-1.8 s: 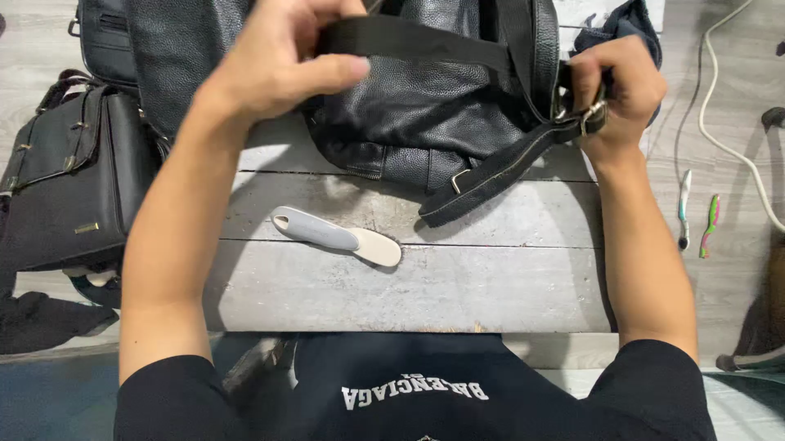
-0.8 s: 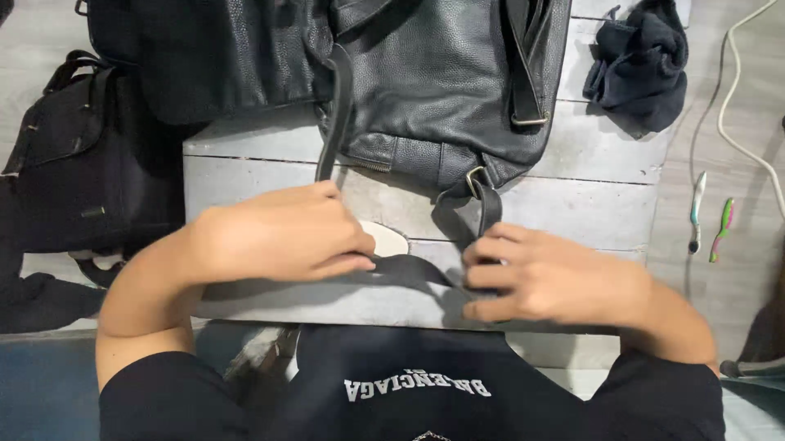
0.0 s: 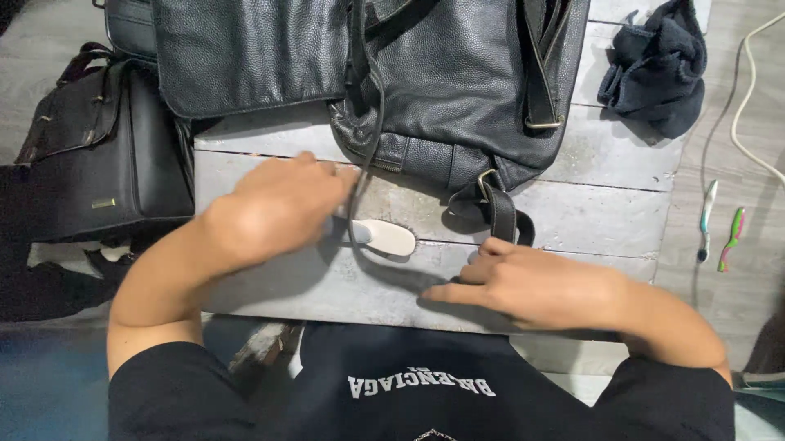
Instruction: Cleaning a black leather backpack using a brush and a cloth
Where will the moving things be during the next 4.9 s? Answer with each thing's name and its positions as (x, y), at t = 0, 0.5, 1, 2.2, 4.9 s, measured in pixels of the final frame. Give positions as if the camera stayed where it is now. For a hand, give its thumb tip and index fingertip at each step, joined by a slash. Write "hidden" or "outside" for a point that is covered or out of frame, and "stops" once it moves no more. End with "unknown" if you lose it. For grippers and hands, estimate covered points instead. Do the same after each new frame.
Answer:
black leather backpack: (442, 80) (443, 72) (447, 71) (444, 73) (460, 79)
white brush with grey handle: (356, 232) (280, 178) (349, 85) outside outside
left hand: (315, 216)/(331, 187) (242, 187)/(257, 185) (395, 125)/(349, 134) (406, 9)/(403, 15) (451, 21)/(419, 11)
right hand: (487, 295)/(425, 287) (484, 206)/(532, 176) (476, 226)/(497, 199) (557, 85)/(581, 84) (498, 104)/(506, 33)

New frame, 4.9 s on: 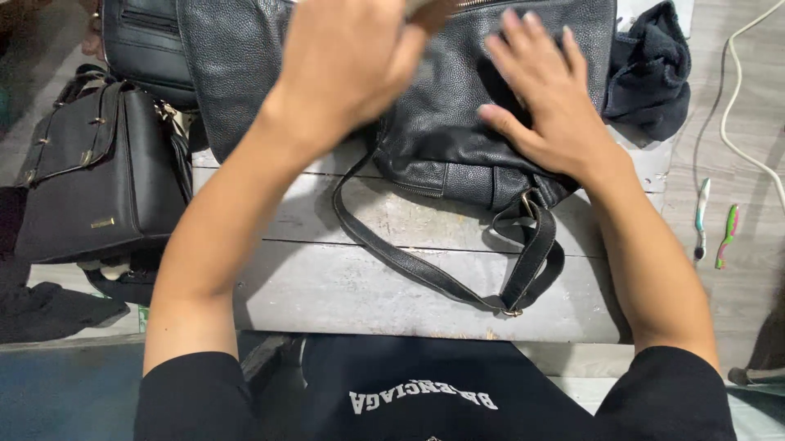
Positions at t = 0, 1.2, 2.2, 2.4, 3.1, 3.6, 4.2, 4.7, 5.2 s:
black leather backpack: (448, 88) (433, 95) (424, 103) (422, 104) (423, 99) (423, 105) (422, 107) (428, 101) (432, 97)
white brush with grey handle: (415, 10) (545, 79) (414, 32) (419, 82) (420, 132) (447, 74) (452, 91) (464, 153) (512, 143)
left hand: (434, 33)/(403, 25) (388, 100)/(381, 37) (371, 84)/(366, 27) (371, 83)/(368, 25) (375, 84)/(375, 30) stops
right hand: (484, 111)/(489, 43) (520, 87)/(529, 88) (420, 50)/(416, 17) (422, 91)/(412, 64) (431, 145)/(410, 122) (461, 90)/(444, 67) (471, 106)/(452, 86) (478, 164)/(457, 142) (533, 162)/(510, 134)

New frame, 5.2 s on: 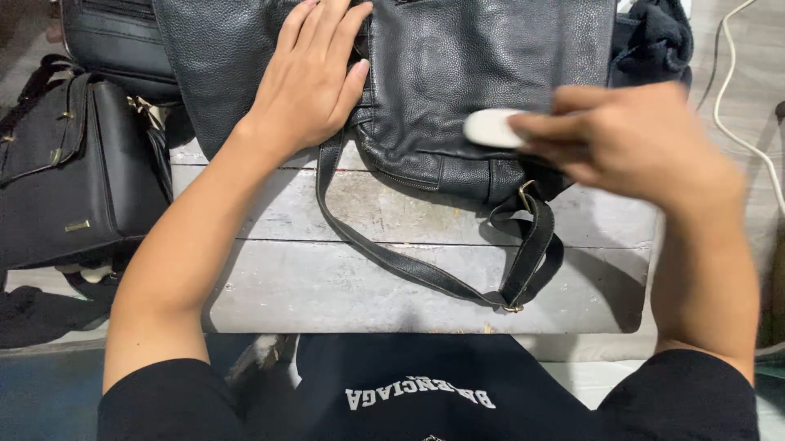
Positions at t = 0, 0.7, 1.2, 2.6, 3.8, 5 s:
white brush with grey handle: (515, 130) (531, 63) hidden (558, 128) hidden (582, 138)
right hand: (537, 150)/(512, 120) (553, 68)/(526, 45) (575, 14)/(554, 7) (569, 136)/(552, 95) (599, 15)/(609, 13) (585, 147)/(595, 127)

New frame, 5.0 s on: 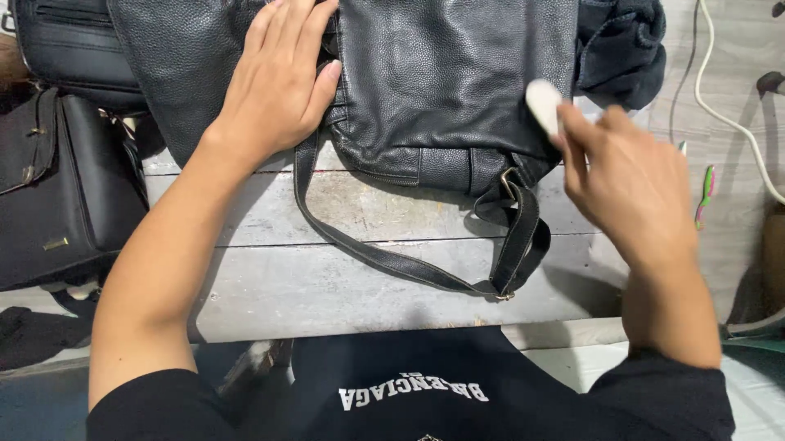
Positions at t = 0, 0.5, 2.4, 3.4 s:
white brush with grey handle: (556, 126) (559, 141) hidden (422, 6)
right hand: (559, 136)/(568, 115) (561, 151)/(569, 129) (431, 0)/(450, 16) (434, 19)/outside

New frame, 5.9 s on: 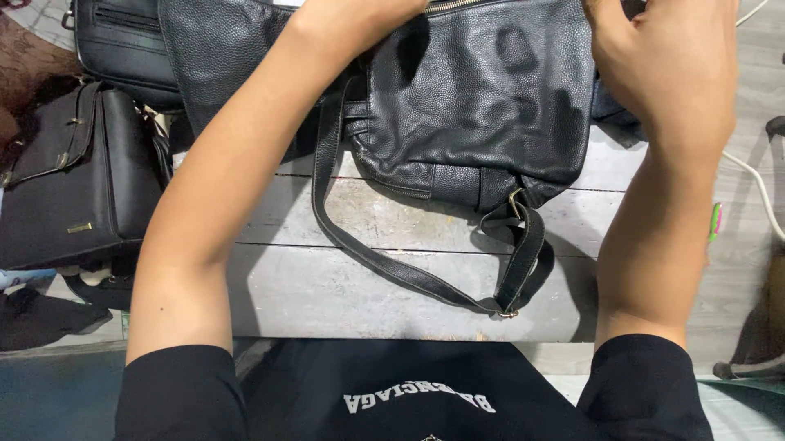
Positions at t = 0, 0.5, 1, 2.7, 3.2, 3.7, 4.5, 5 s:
black leather backpack: (432, 88) (431, 90) (431, 90) (421, 93) (418, 89) (416, 91) stops
white brush with grey handle: hidden hidden hidden (462, 4) (487, 4) (513, 5) (414, 82) (422, 69)
right hand: outside/(636, 10) outside/(636, 2) outside (505, 18)/(501, 16) (576, 17)/(580, 19) (536, 38)/(522, 27) (416, 101)/(402, 68) (430, 83)/(408, 54)

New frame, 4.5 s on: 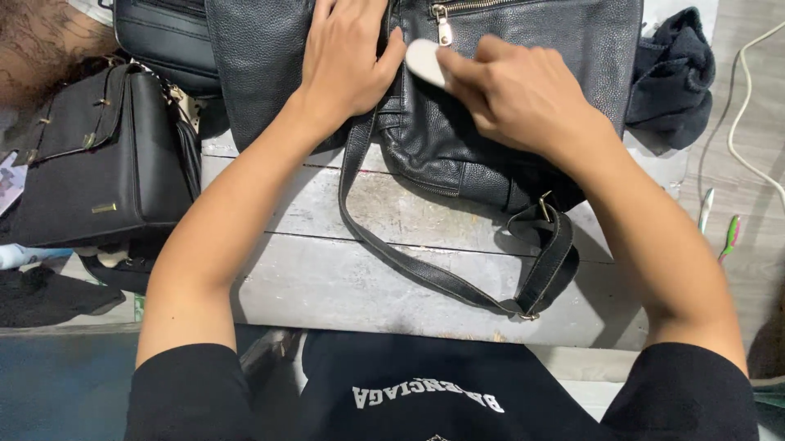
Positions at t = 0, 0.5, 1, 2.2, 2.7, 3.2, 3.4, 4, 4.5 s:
black leather backpack: (454, 91) (452, 90) (459, 81) (475, 84) (455, 91) (456, 94) (455, 88) stops
white brush with grey handle: (448, 76) (457, 63) (467, 113) (446, 242) stops
dark navy cloth: (671, 81) (671, 81) (671, 81) (672, 38) (417, 42) (411, 30) (433, 154) (534, 123) (490, 167)
left hand: (401, 31)/(391, 13) (401, 29)/(391, 10) (426, 22)/outside (450, 151)/(454, 122) (397, 47)/outside (396, 49)/(401, 5) (398, 48)/(409, 12) (413, 63)/(408, 12) (411, 64)/(410, 13)
right hand: (453, 94)/(440, 60) (468, 77)/(448, 47) (480, 135)/(455, 93) (669, 3)/outside (423, 77)/(428, 56) (426, 39)/(420, 14) (434, 142)/(428, 122) (562, 136)/(517, 116) (519, 181)/(484, 169)

